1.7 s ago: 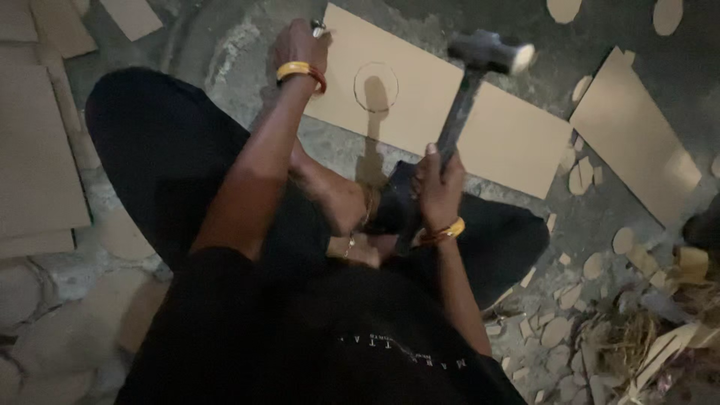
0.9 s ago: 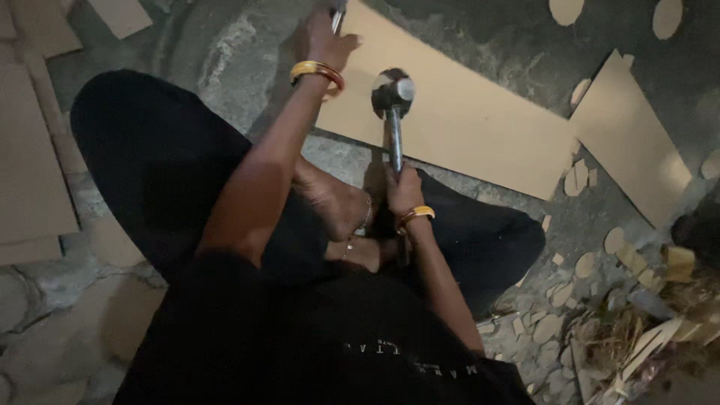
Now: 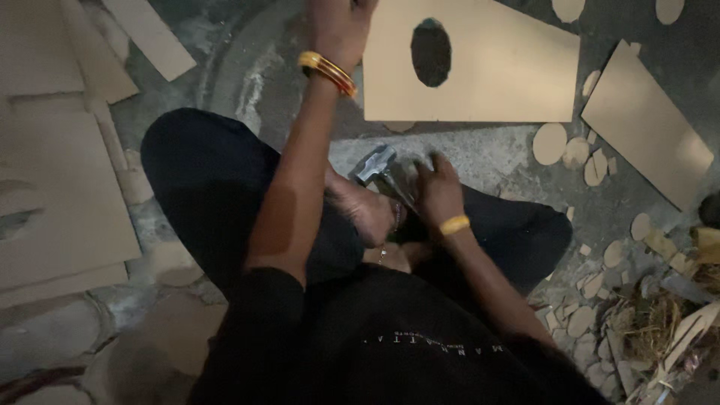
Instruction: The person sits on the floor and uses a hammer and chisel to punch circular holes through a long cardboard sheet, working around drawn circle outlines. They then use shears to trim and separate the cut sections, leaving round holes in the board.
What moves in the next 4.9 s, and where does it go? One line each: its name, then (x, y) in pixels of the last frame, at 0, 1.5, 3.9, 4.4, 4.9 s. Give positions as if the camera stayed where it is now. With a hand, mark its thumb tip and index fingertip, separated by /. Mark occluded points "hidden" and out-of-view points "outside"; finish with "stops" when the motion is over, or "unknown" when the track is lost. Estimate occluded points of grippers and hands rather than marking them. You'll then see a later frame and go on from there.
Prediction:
steel hammer: (391, 183) (420, 166) (405, 178) (406, 177) (409, 170)
steel chisel: hidden (371, 87) hidden (362, 55) (375, 37)
long cardboard sheet: (467, 62) (395, 86) stops
left hand: outside (379, 81)/(382, 81) unknown
right hand: (414, 176)/(415, 157) (408, 173)/(411, 178) (392, 199)/(394, 193) (392, 198)/(396, 193) (396, 190)/(399, 183)

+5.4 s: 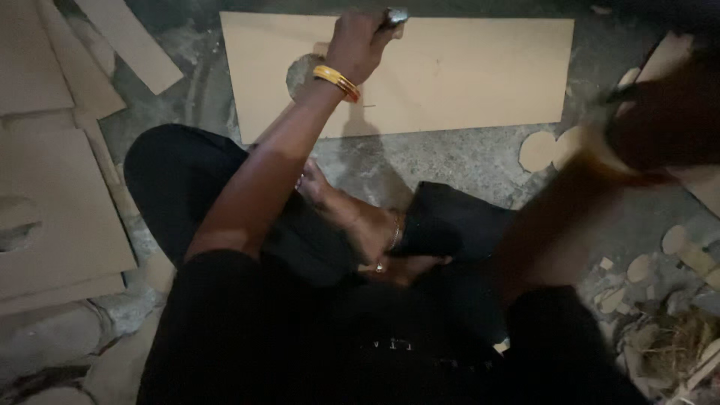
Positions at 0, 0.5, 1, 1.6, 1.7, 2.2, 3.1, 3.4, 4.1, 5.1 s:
steel hammer: (437, 183) (461, 196) (437, 195) (423, 185) (415, 178) (415, 178) (416, 180) (418, 178) (601, 141) (411, 180)
steel chisel: (391, 20) (343, 9) (308, 108) (239, 98) (245, 98) (310, 73) (324, 83) (343, 75) (376, 76) (337, 67)
long cardboard sheet: (401, 74) (401, 74) (403, 63) (356, 79) (358, 79) (357, 86) stops
left hand: (395, 27)/(391, 25) (363, 30)/(351, 16) (321, 133)/(322, 80) (264, 118)/(271, 81) (275, 116)/(266, 85) (315, 73)/(315, 68) (325, 87)/(333, 80) (350, 88)/(349, 79) (370, 86)/(368, 73) (338, 71)/(347, 64)
right hand: (641, 67)/(686, 50) (438, 209)/(445, 212) (417, 212)/(426, 214) (407, 206)/(411, 204) (401, 198)/(404, 197) (401, 195)/(404, 196) (402, 197)/(407, 199) (415, 184)/(411, 193) (475, 147)/(498, 128) (399, 197)/(403, 199)

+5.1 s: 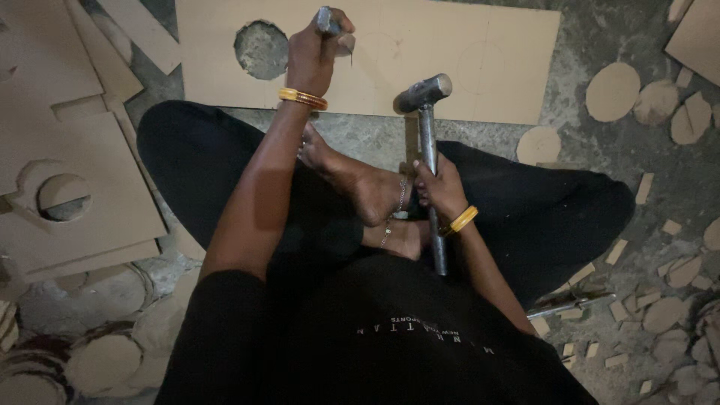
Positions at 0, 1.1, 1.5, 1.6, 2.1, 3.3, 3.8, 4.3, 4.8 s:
steel hammer: (428, 144) (438, 103) (428, 147) (423, 150) (431, 118) (436, 143) outside (436, 148) (541, 65)
steel chisel: (334, 29) (395, 62) (326, 18) (329, 18) (361, 9) (354, 4) (399, 11) (356, 8) outside
left hand: (337, 34)/(343, 24) (384, 76)/(394, 58) (332, 12)/(336, 9) (333, 10)/(338, 9) (372, 16)/(370, 7) (370, 12)/(372, 11) (394, 20)/(395, 16) outside (396, 21)/(403, 17)
right hand: (416, 163)/(421, 166) (418, 136)/(423, 140) (416, 162)/(420, 169) (410, 165)/(415, 174) (418, 147)/(422, 152) (421, 166)/(427, 171) (706, 15)/outside (421, 169)/(429, 176) (495, 115)/(511, 106)

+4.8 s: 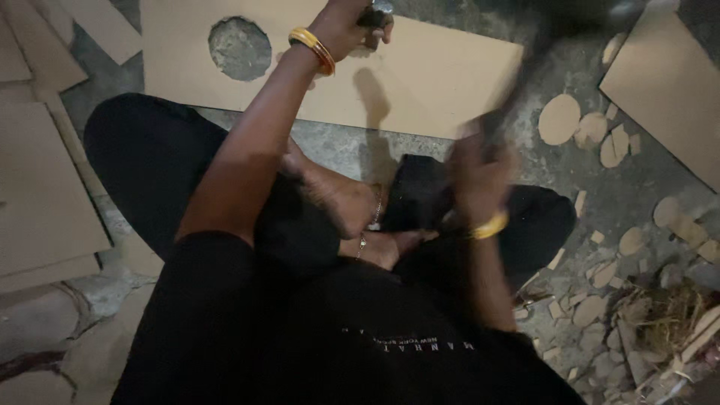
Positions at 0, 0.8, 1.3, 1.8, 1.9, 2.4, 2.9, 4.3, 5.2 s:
steel hammer: (512, 96) (412, 164) (410, 163) (680, 21) (650, 135) (414, 179) hidden (692, 130) (432, 167)
steel chisel: (377, 13) (360, 12) (367, 43) (401, 45) (403, 45) (368, 47) (401, 48) (407, 75) (392, 50)
left hand: (373, 34)/(381, 30) outside/(373, 17) outside/(364, 21) (421, 39)/(394, 54) (424, 41)/(399, 55) outside/(367, 26) (429, 50)/(406, 55) (427, 80)/(399, 86) (414, 62)/(395, 65)
right hand: (469, 137)/(483, 130) (398, 183)/(407, 195) (408, 171)/(402, 182) (689, 113)/(677, 106) (530, 102)/(533, 101) (404, 191)/(407, 205) (616, 170)/(595, 170) outside/(698, 224) (423, 188)/(421, 202)

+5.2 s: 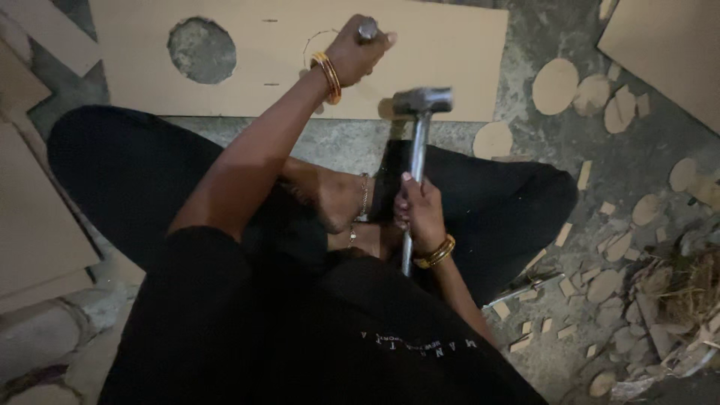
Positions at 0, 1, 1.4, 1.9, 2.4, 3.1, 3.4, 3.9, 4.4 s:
steel hammer: (419, 152) (418, 162) (446, 126) (423, 138) (402, 148) (398, 149) (555, 67) (395, 113) (396, 149)
steel chisel: (367, 33) (347, 48) (364, 54) (377, 77) (244, 25) (277, 49) (316, 53) (322, 50) (288, 50)
left hand: (392, 44)/(373, 49) (381, 32)/(367, 41) (396, 61)/(360, 76) (399, 81)/(370, 86) (269, 23)/(259, 28) (298, 30)/(290, 44) (343, 49)/(325, 67) (346, 42)/(338, 51) (300, 11)/(298, 37)
right hand: (411, 175)/(410, 190) (412, 179)/(406, 195) (434, 167)/(428, 188) (437, 161)/(440, 171) (399, 164)/(394, 178) (387, 170)/(388, 180) (471, 122)/(471, 133) (385, 156)/(394, 160) (388, 172)/(395, 184)

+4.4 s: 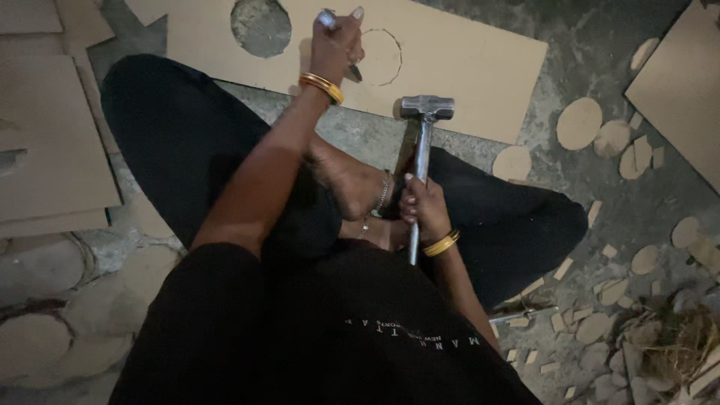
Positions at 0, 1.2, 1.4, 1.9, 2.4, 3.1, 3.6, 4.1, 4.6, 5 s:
steel hammer: (422, 158) (435, 165) (435, 159) (609, 187) (437, 167) (461, 157) (483, 149) (553, 46) (469, 152) (442, 197)
steel chisel: (340, 45) (348, 50) (353, 52) (396, 76) (362, 47) (401, 72) (420, 70) (274, 59) (291, 27) (268, 22)
long cardboard sheet: (360, 54) (360, 54) (360, 54) (360, 54) (360, 54) (360, 54) (360, 54) (358, 32) (367, 3) outside
round cardboard cutout: hidden hidden hidden hidden hidden hidden (370, 52) (370, 52) (370, 52) (430, 71)
left hand: (360, 11)/(352, 35) (365, 8)/(354, 39) (361, 14)/(362, 29) (414, 58)/(411, 66) (385, 7)/(375, 36) (426, 55)/(417, 73) (425, 67)/(414, 63) (318, 91)/outside (336, 62)/outside (325, 59)/outside
right hand: (410, 177)/(415, 190) (422, 180)/(423, 194) (423, 179)/(427, 195) (488, 158)/(493, 158) (422, 185)/(425, 199) (607, 178)/(592, 187) (453, 191)/(453, 211) (486, 118)/(472, 138) (463, 167)/(463, 188) (371, 131)/(379, 98)

